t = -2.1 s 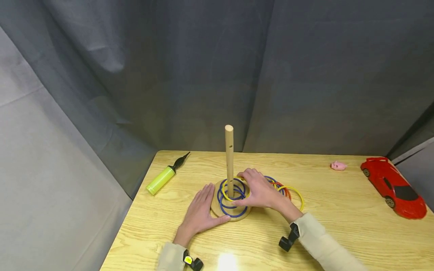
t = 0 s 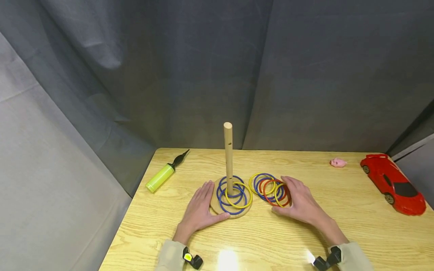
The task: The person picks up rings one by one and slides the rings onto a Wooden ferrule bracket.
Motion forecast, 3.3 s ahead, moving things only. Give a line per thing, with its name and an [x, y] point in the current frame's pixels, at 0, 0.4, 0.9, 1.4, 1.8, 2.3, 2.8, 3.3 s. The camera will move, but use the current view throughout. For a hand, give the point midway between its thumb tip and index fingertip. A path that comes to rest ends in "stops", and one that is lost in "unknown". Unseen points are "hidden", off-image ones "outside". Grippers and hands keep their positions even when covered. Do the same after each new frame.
yellow ring: [288, 196] [288, 196] [289, 197] [290, 196] [289, 191] [287, 177] [280, 157] [265, 137]
right hand: [281, 191] [290, 194] [291, 195] [292, 193] [292, 189] [289, 176] [282, 156] [269, 138]

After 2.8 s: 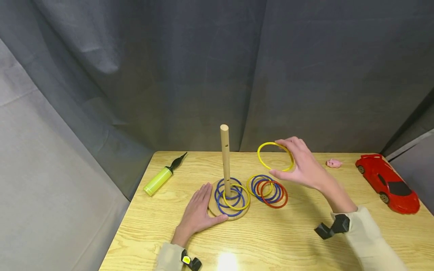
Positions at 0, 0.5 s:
yellow ring: [276, 157] [261, 139]
right hand: [279, 157] [265, 139]

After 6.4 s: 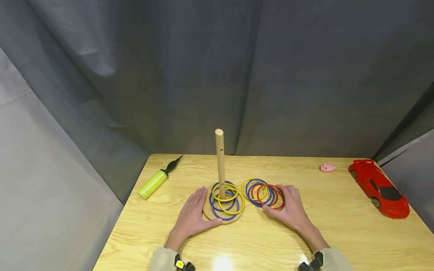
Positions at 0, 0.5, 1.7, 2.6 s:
red ring: [271, 198] [267, 191] [250, 146] [232, 135]
right hand: [275, 195] [271, 189] [254, 147] [236, 137]

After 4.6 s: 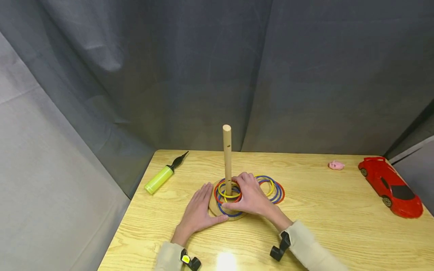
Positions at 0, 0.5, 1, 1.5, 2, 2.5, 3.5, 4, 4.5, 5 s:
red ring: [229, 190] [225, 198] stops
blue ring: [266, 189] [266, 189] [266, 189] [266, 189] [265, 187] [269, 187] [273, 183] [270, 180] [267, 163] [261, 140]
right hand: [233, 192] [231, 195] [247, 188] [268, 184] [270, 186] [273, 185] [276, 181] [273, 178] [272, 163] [265, 141]

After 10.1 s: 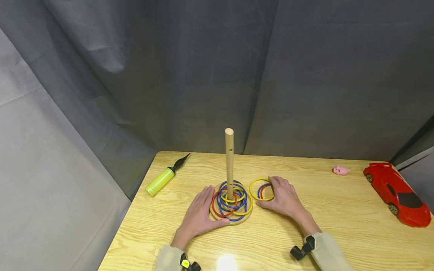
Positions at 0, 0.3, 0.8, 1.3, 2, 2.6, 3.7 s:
yellow ring: [262, 190] [262, 190] [262, 190] [265, 187] [269, 176] [271, 154] [233, 135]
right hand: [268, 188] [267, 188] [268, 188] [271, 185] [274, 176] [275, 154] [240, 137]

